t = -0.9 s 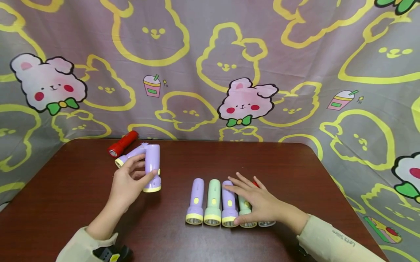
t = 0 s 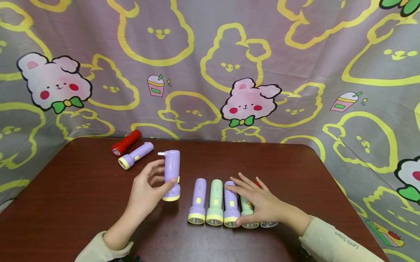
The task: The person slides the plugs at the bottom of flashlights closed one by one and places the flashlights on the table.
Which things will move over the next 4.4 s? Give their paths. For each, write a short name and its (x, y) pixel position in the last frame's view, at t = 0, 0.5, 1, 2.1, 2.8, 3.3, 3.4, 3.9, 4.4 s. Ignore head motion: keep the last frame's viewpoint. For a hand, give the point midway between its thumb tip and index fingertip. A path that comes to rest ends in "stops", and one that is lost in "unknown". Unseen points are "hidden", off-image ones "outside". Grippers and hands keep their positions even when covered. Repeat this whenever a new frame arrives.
purple flashlight with yellow rim: (172, 175) (179, 178) (185, 179) (196, 184) (200, 187) stops
left hand: (171, 172) (179, 175) (184, 176) (195, 181) (199, 183) (201, 184) stops

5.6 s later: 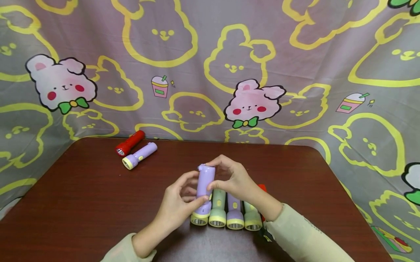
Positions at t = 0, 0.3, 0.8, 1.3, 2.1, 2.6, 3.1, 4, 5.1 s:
purple flashlight with yellow rim: (205, 190) (205, 189) (206, 188) (206, 186) (202, 186) (194, 189) (183, 189) (178, 192) (186, 198)
left hand: (205, 186) (205, 186) (205, 184) (208, 184) (204, 185) (195, 187) (185, 185) (178, 187) (186, 192)
right hand: (205, 178) (207, 178) (207, 177) (208, 175) (204, 174) (211, 176) (226, 185) (233, 202) (230, 208)

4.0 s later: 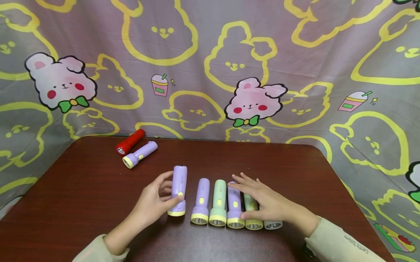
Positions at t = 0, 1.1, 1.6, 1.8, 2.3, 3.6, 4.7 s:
purple flashlight with yellow rim: (178, 191) (186, 198) stops
left hand: (178, 186) (186, 191) (186, 192) (186, 193) (183, 194) (158, 176) (139, 146)

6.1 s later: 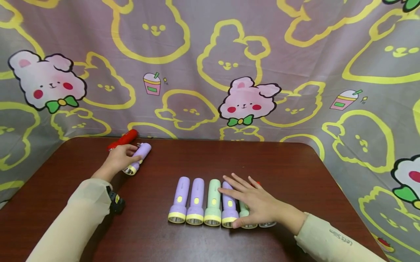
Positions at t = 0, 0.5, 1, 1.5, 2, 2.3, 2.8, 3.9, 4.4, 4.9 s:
purple flashlight with yellow rim: (137, 159) (137, 160) (137, 160) (137, 157) (139, 158) (144, 160) (152, 164) (174, 168) (187, 170) (195, 173)
left hand: (139, 154) (140, 155) (138, 154) (137, 152) (139, 151) (144, 154) (153, 157) (175, 161) (187, 164) (196, 167)

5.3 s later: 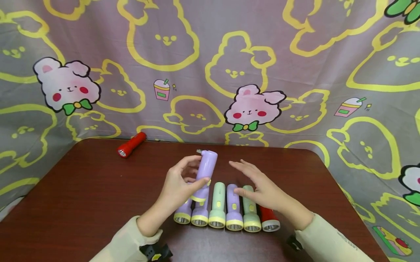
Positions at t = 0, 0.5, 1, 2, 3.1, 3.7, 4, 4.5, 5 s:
purple flashlight with yellow rim: (204, 175) (209, 176) (211, 180) (212, 184) stops
left hand: (205, 170) (209, 170) (212, 174) (213, 179) stops
right hand: (231, 178) (220, 164) (214, 165) (210, 170) (213, 170) stops

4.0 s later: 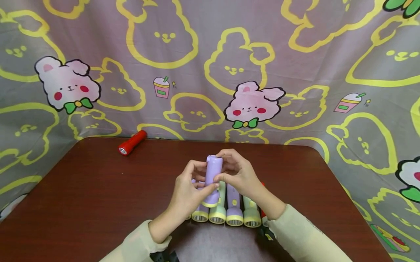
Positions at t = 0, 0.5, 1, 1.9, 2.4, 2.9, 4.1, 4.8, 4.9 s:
purple flashlight with yellow rim: (213, 180) (212, 181) (213, 179) (207, 180) (199, 178) (189, 179) (167, 184) (170, 190) (170, 190)
left hand: (213, 176) (213, 178) (215, 177) (208, 177) (199, 174) (189, 174) (167, 179) (170, 184) (171, 185)
right hand: (215, 167) (214, 168) (215, 167) (217, 167) (231, 177) (238, 189) (228, 204) (227, 207) (227, 207)

